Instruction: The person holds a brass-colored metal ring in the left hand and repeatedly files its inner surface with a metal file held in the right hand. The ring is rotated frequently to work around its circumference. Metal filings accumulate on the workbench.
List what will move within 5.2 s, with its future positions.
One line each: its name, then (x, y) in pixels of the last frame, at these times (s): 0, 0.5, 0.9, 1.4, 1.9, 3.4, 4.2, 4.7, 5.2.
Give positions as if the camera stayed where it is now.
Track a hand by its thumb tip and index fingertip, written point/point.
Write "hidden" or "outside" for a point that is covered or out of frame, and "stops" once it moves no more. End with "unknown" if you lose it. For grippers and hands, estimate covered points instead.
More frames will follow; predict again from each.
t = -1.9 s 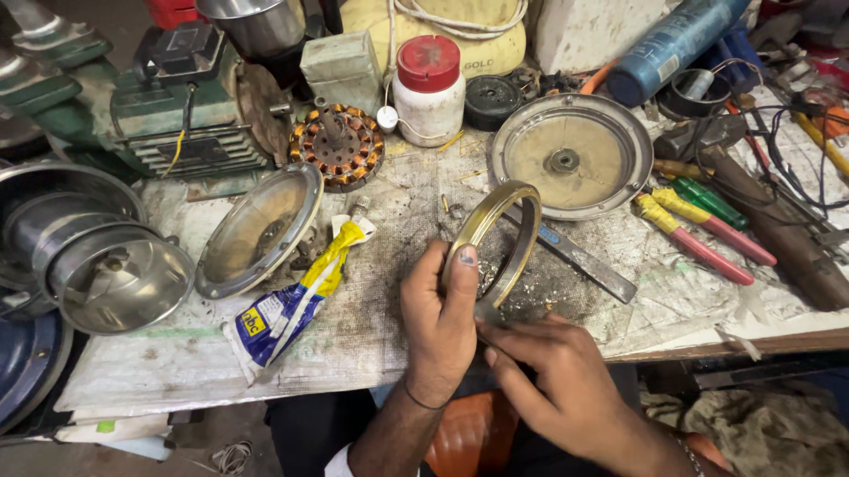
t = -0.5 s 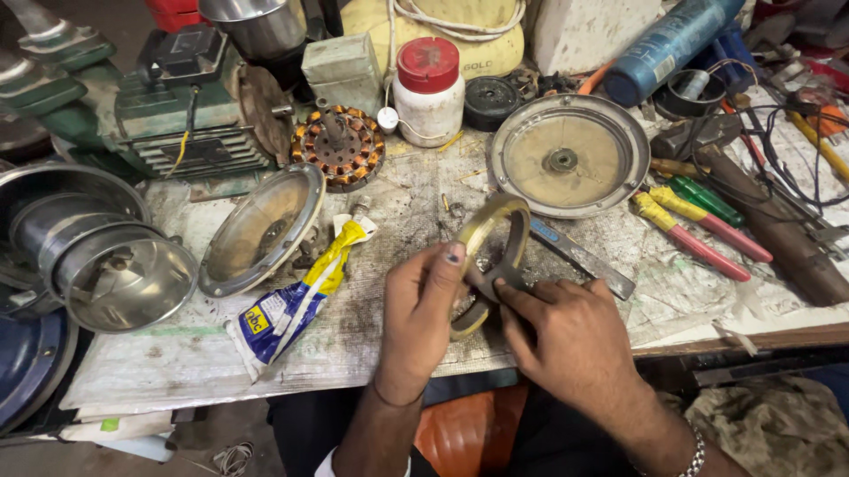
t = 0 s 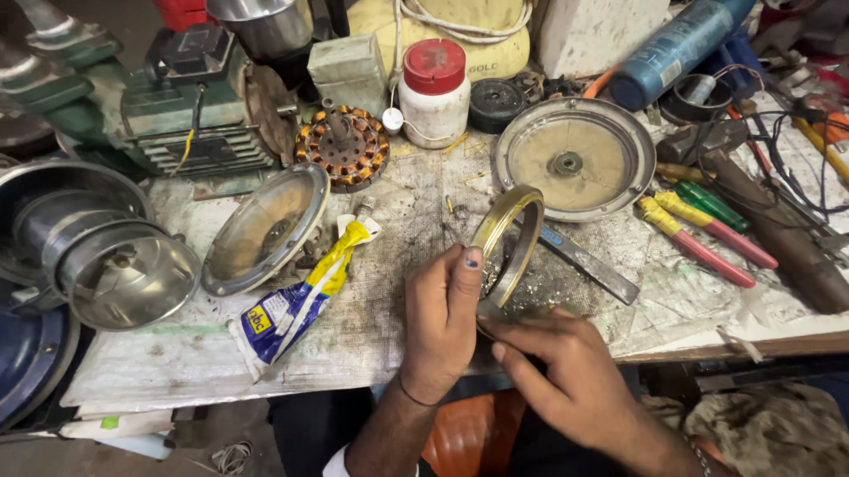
dark grey sandpaper piece: (488, 313) (490, 315) (502, 281) (491, 291) (484, 312) (489, 321) (491, 317) (493, 307) (491, 309)
left hand: (472, 250)/(473, 286) (464, 250)/(467, 276) (460, 250)/(467, 274) (458, 247)/(463, 271) (456, 249)/(462, 267) (471, 256)/(476, 264) (474, 252)/(475, 261) (473, 251)/(471, 253) (469, 249)/(467, 251)
right hand: (502, 345)/(491, 320) (503, 343)/(488, 322) (517, 321)/(508, 301) (507, 332)/(499, 315) (497, 344)/(481, 321) (494, 353)/(484, 336) (502, 348)/(490, 329) (503, 344)/(494, 327) (501, 345)/(496, 334)

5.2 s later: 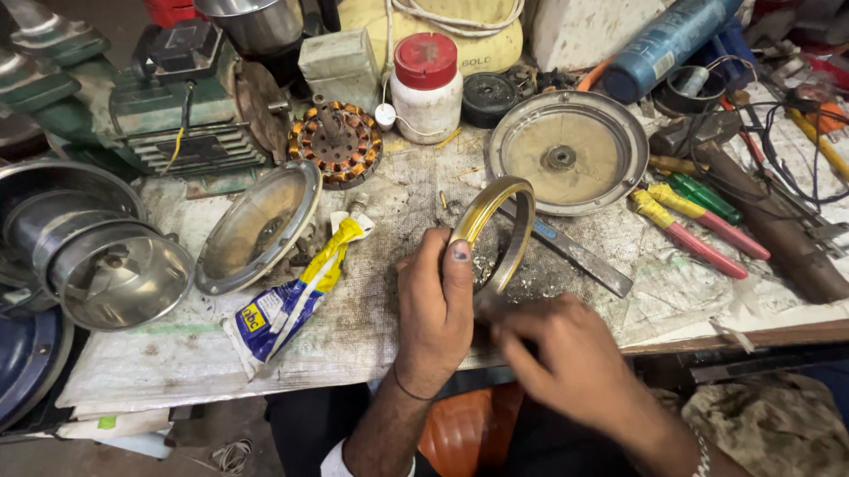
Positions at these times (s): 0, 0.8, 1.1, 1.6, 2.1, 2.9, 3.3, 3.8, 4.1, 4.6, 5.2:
dark grey sandpaper piece: (487, 303) (484, 316) (491, 301) (513, 257) (490, 311) (488, 297) (489, 315) (488, 307) (488, 303) (505, 277) (488, 302)
right hand: (497, 340)/(492, 329) (490, 343)/(476, 318) (509, 339)/(497, 302) (526, 301)/(521, 274) (497, 349)/(482, 317) (498, 345)/(491, 306) (501, 355)/(486, 320) (496, 344)/(482, 307) (498, 338)/(491, 301) (519, 320)/(511, 284) (503, 341)/(492, 310)

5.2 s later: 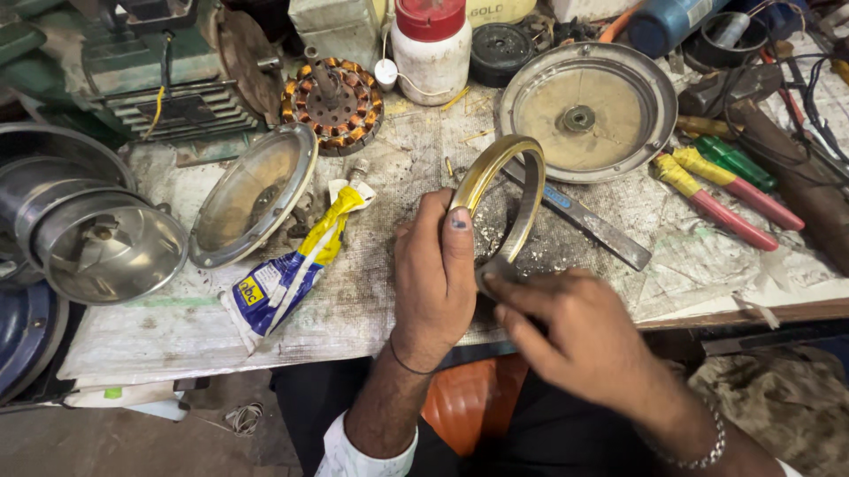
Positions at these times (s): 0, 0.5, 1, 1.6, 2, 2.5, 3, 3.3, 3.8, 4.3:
brass-colored metal ring: (495, 211) (499, 212) (514, 215) (525, 221) (521, 215) (534, 221) (544, 223) (550, 224) (563, 224) (565, 221)
dark grey sandpaper piece: (495, 274) (497, 275) (499, 268) (520, 257) (530, 244) hidden hidden hidden hidden hidden
left hand: (461, 210)/(466, 205) (470, 214)/(473, 208) (484, 227)/(480, 204) (508, 241)/(496, 203) (518, 239)/(494, 191) (537, 254)/(508, 201) (511, 242)/(507, 255) (520, 245)/(499, 275) (537, 248)/(528, 271) (541, 248)/(527, 271)
right hand: (510, 313)/(498, 282) (511, 315)/(494, 291) (517, 309)/(503, 284) (524, 290)/(517, 280) (531, 283)/(536, 263) (534, 287)/(547, 243) (534, 285)/(533, 249) (534, 305)/(536, 282) (534, 309)/(532, 283) (535, 298)/(532, 273)

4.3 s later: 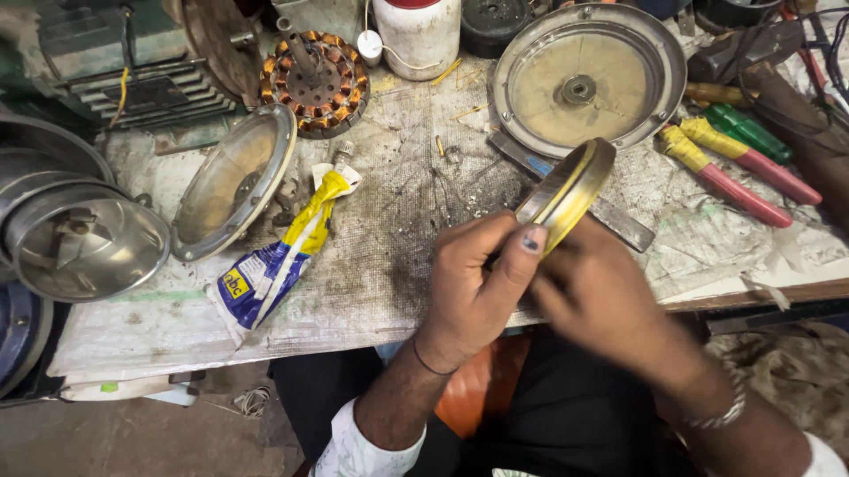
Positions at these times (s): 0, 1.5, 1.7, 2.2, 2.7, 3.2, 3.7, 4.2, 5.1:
brass-colored metal ring: (562, 201) (500, 216) (493, 188) (488, 209) (490, 210) (479, 214) (483, 198) (474, 191) (476, 191)
dark grey sandpaper piece: hidden (620, 176) (629, 176) (563, 211) (510, 270) (532, 237) (536, 237) (525, 245) (500, 252)
left hand: (538, 231)/(523, 254) (458, 222)/(472, 167) (477, 212)/(447, 174) (429, 186)/(447, 190) (430, 204)/(442, 224) (414, 175)/(433, 220) (423, 192)/(439, 225) (424, 184)/(440, 223) (424, 183)/(442, 220)
right hand: (534, 281)/(531, 255) (614, 201)/(615, 167) (616, 194)/(621, 160) (552, 249)/(558, 214) (520, 304)/(507, 271) (528, 280)/(523, 245) (538, 277)/(535, 245) (519, 290)/(512, 253) (502, 286)/(497, 256)

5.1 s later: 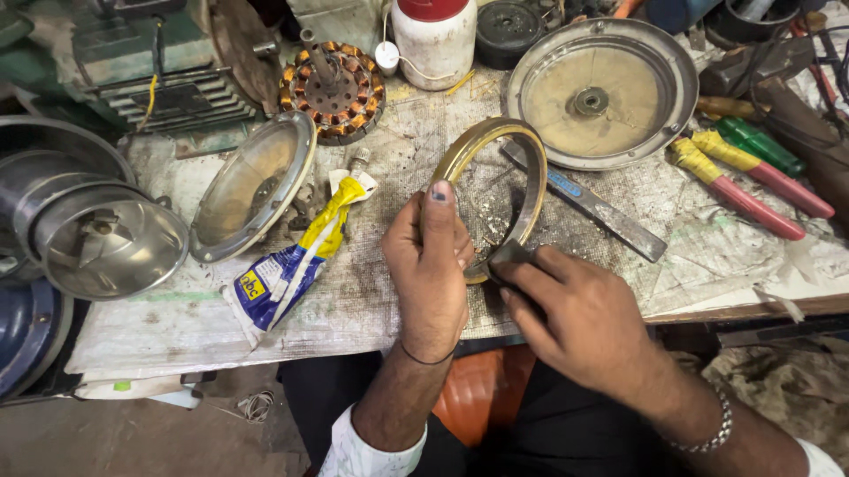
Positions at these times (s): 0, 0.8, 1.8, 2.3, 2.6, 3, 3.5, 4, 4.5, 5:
dark grey sandpaper piece: (511, 260) (520, 263) (527, 238) (517, 249) (519, 242) (498, 266) (500, 275) (508, 257) (526, 257) (524, 249)
left hand: (437, 191)/(454, 227) (428, 186)/(444, 226) (427, 187)/(448, 230) (438, 193)/(463, 233) (454, 205)/(476, 230) (448, 203)/(470, 235) (447, 204)/(471, 231) (421, 189)/(437, 228) (438, 198)/(461, 241) (428, 204)/(450, 252)
right hand: (512, 294)/(507, 264) (527, 290)/(522, 261) (533, 276)/(534, 253) (528, 280)/(529, 268) (525, 269)/(529, 258) (511, 291)/(507, 286) (509, 300)/(503, 282) (520, 300)/(516, 270) (522, 287)/(529, 280) (523, 281)/(525, 270)

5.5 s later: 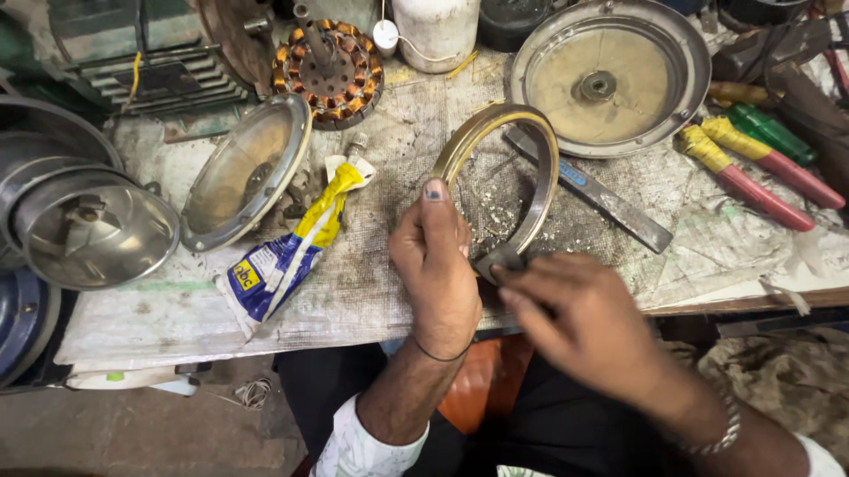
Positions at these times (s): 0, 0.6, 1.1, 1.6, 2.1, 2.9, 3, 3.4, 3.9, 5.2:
brass-colored metal ring: (494, 187) (498, 189) (503, 188) (513, 187) (490, 200) (518, 190) (513, 189) (507, 186) (483, 192) (477, 195)
dark grey sandpaper piece: (500, 264) (504, 257) (502, 261) (502, 257) (509, 245) (523, 264) (532, 238) (537, 261) (589, 231) (529, 276)
left hand: (430, 191)/(455, 236) (435, 189)/(461, 237) (444, 191)/(467, 236) (456, 200)/(475, 242) (437, 185)/(463, 195) (469, 195)/(479, 223) (464, 190)/(475, 224) (451, 183)/(468, 222) (423, 189)/(452, 160) (409, 205)/(431, 175)
right hand: (512, 289)/(504, 262) (523, 288)/(512, 275) (517, 284)/(508, 264) (520, 287)/(510, 261) (516, 295)/(518, 259) (523, 287)/(513, 277) (533, 272)/(536, 254) (551, 296)/(539, 266) (619, 213)/(569, 192) (535, 329)/(525, 262)

